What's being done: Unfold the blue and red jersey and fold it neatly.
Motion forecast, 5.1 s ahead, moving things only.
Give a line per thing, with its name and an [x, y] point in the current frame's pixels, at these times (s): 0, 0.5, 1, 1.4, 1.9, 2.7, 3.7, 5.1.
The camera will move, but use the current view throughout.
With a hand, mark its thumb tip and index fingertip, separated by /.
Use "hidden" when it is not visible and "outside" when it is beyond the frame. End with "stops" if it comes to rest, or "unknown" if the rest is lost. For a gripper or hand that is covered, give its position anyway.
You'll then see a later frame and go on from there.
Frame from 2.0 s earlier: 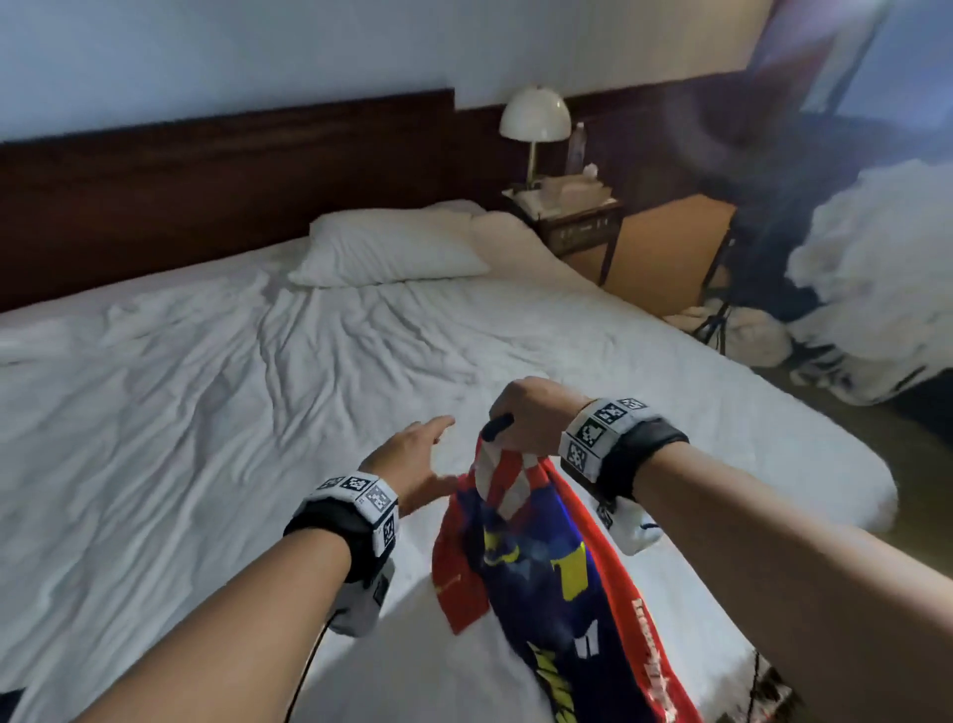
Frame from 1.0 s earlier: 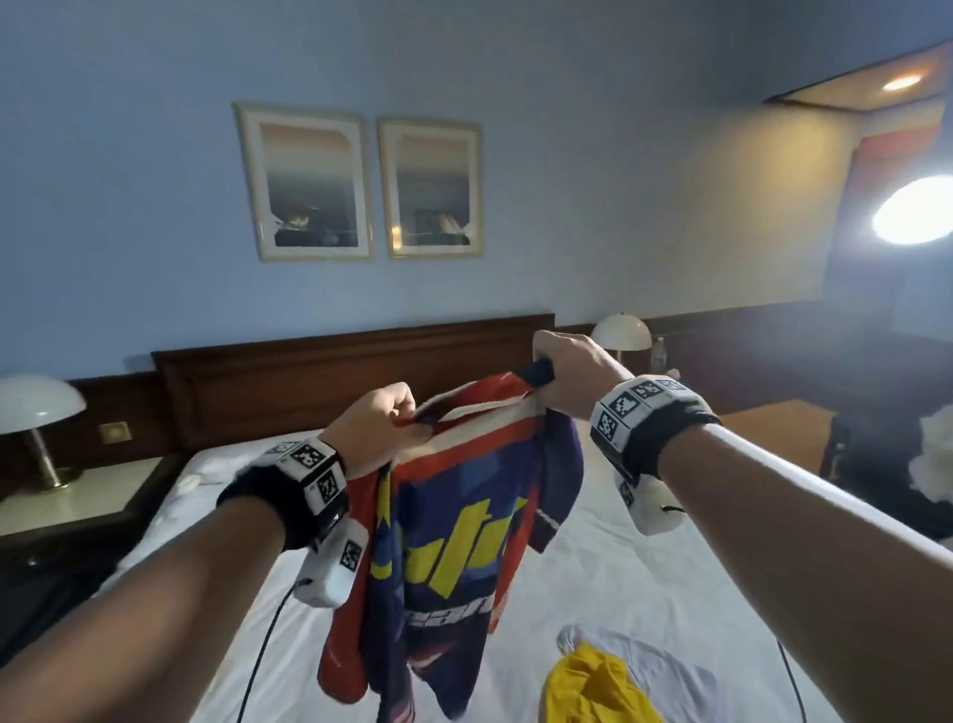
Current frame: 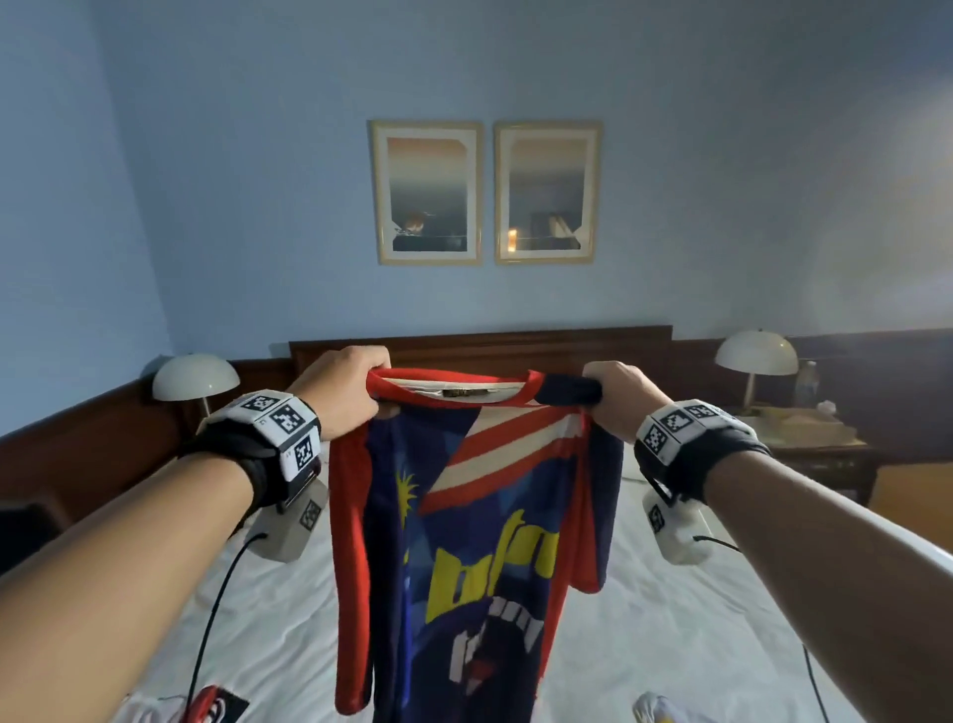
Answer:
blue and red jersey: [474, 578] [502, 578] [502, 603] [481, 579] [486, 579] [458, 502] [527, 559] [480, 578]
left hand: [398, 413]/[381, 390] [374, 415]/[381, 417] [472, 460]/[464, 462] [444, 450]/[450, 456] [463, 422]/[469, 431] [433, 329]/[468, 325] [487, 468]/[475, 467] [390, 465]/[380, 471]
right hand: [594, 401]/[594, 402] [596, 428]/[600, 427] [498, 447]/[516, 442] [539, 420]/[551, 428] [488, 445]/[495, 451] [501, 466]/[503, 472] [487, 425]/[487, 433] [632, 494]/[627, 500]

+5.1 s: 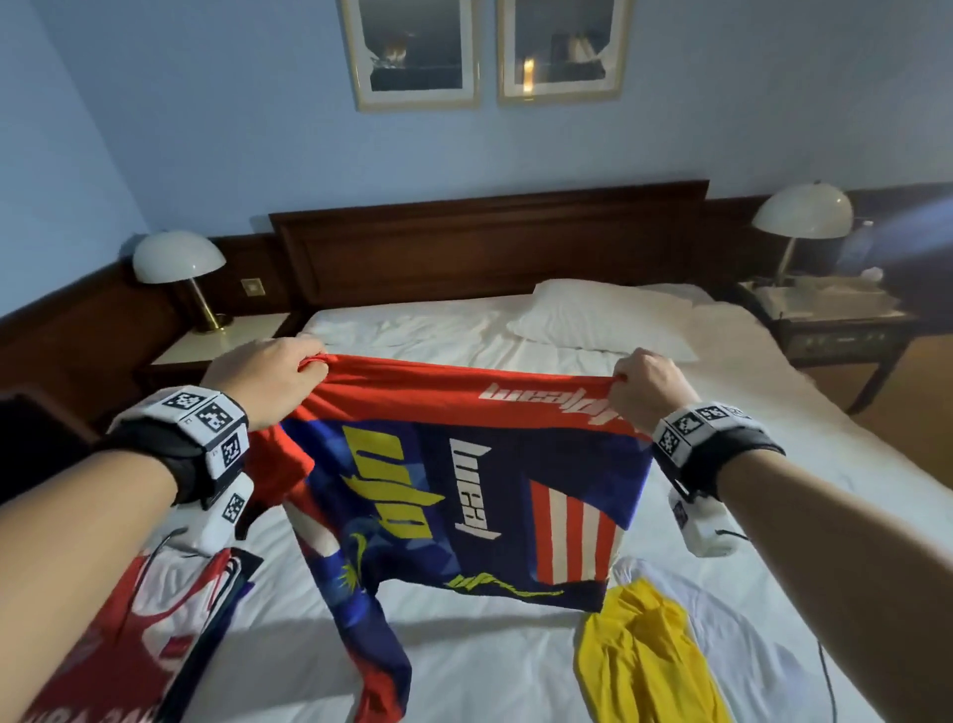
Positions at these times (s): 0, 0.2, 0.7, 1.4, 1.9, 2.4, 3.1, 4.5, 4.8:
blue and red jersey: [439, 484] [434, 488] [401, 476] [388, 335] [397, 562] [416, 609] [409, 610] [356, 648] [365, 644]
left hand: [326, 364]/[320, 370] [323, 387]/[297, 397] [274, 430]/[263, 427] [273, 270]/[285, 258] outside/[284, 674] outside outside outside outside
right hand: [625, 390]/[618, 397] [597, 405]/[601, 394] [564, 365]/[548, 377] [543, 304]/[536, 308] [543, 641]/[543, 647] outside outside outside outside

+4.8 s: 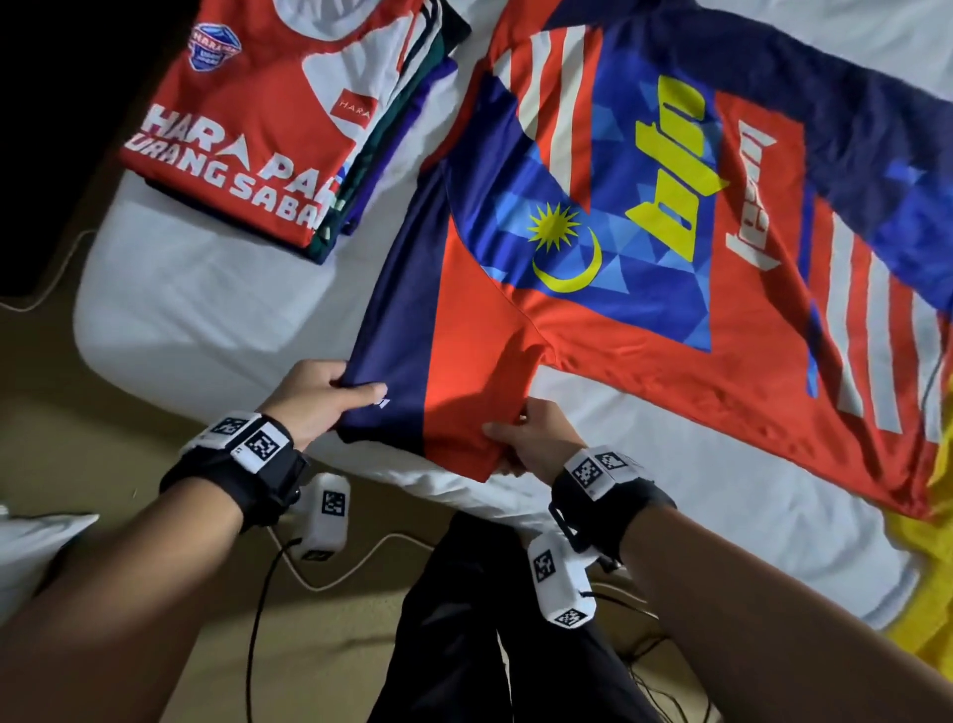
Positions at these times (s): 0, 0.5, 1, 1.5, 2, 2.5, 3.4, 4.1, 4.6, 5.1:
blue and red jersey: [677, 231] [690, 206] [637, 187] [600, 175] [625, 179] [665, 213] [698, 222] [714, 172] [719, 155] [713, 158]
left hand: [388, 388]/[381, 382] [371, 318]/[358, 330] [420, 184]/[413, 205] [404, 172]/[398, 172] [383, 235]/[362, 245] [494, 320]/[483, 300] [522, 369]/[542, 369] [586, 158]/[595, 170] [622, 116]/[616, 112] [613, 256]/[622, 225]
right hand: [486, 429]/[492, 426] [536, 340]/[567, 350] [503, 71]/[499, 79] [475, 56]/[479, 55] [495, 84]/[487, 73] [687, 442]/[690, 406] [870, 499]/[842, 473] [912, 300]/[916, 303] [952, 241]/[934, 229] [881, 363]/[886, 331]

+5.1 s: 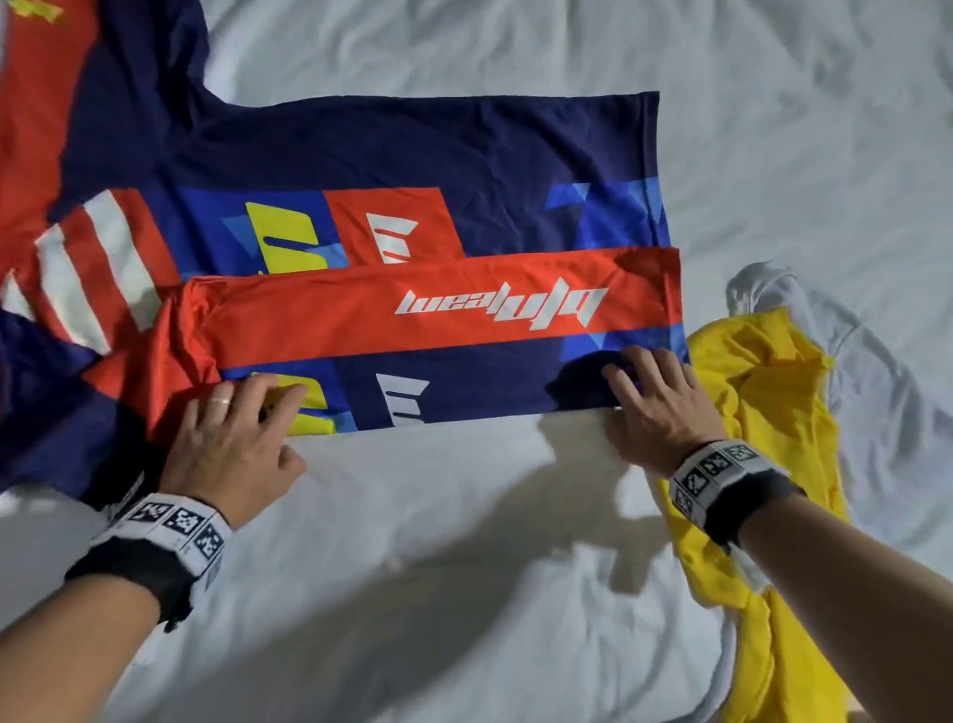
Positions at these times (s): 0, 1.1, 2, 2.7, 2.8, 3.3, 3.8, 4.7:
blue and red jersey: [343, 283] [363, 485] [322, 494] [286, 498] [282, 483] [209, 557] [227, 563] [151, 607]
left hand: [278, 452]/[288, 395] [245, 664]/[263, 608] [91, 681]/[65, 674] [11, 642]/[1, 608] [14, 642]/[14, 610] outside outside outside
right hand: [623, 416]/[620, 372] [641, 553]/[645, 505] [338, 598]/[355, 558] [142, 543]/[146, 475] [136, 527]/[140, 476] [157, 465]/[182, 451] [186, 672]/[197, 660] [61, 446]/[82, 435]

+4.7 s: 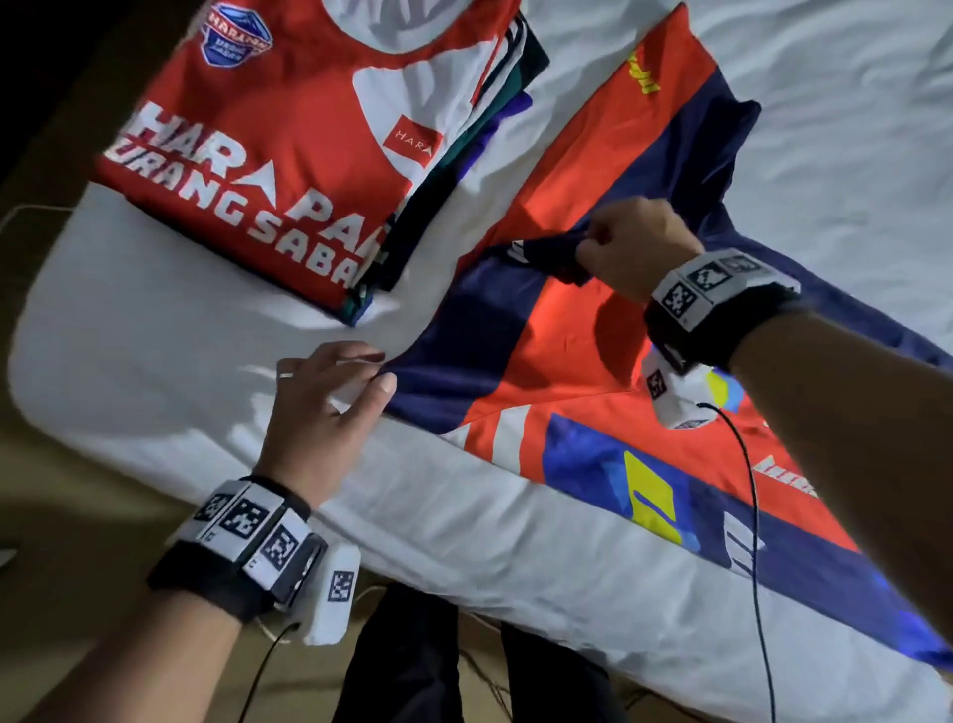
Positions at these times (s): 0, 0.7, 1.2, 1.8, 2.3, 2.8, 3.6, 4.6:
blue and red jersey: [655, 402] [711, 386] [718, 391] [661, 390] [684, 394] [740, 401] [753, 418] [744, 409]
left hand: [387, 379]/[392, 387] [389, 384]/[378, 399] [462, 421]/[435, 360] [456, 406]/[421, 349] [467, 415]/[416, 334] [454, 396]/[479, 334] [494, 435]/[483, 400] [716, 285]/[749, 242]
right hand: [586, 244]/[587, 245] [603, 500]/[614, 503] [601, 466]/[597, 416] [531, 225]/[510, 185] [621, 143]/[607, 139] [693, 480]/[685, 479] [666, 492]/[668, 467] outside

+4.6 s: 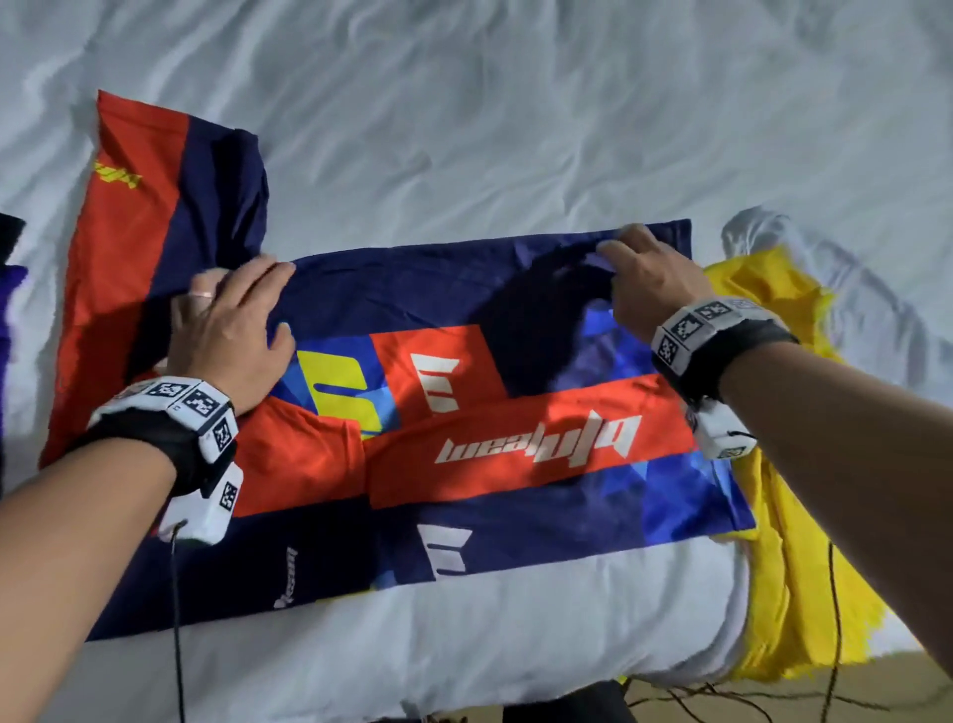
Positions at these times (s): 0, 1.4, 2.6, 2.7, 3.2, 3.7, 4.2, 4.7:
blue and red jersey: [387, 417] [388, 481] [403, 473] [386, 476] [361, 506] [216, 540] [314, 527] [287, 560]
left hand: [281, 329]/[284, 272] [317, 504]/[278, 513] [434, 491]/[398, 410] [412, 491]/[386, 415] [110, 575]/[105, 525] outside [77, 622]/[53, 619] outside
right hand: [623, 281]/[600, 254] [692, 446]/[690, 449] [597, 453]/[613, 400] [578, 444]/[596, 405] [273, 346]/[305, 309] [46, 499]/[35, 485] [181, 677]/[167, 647] [163, 709]/[172, 681]

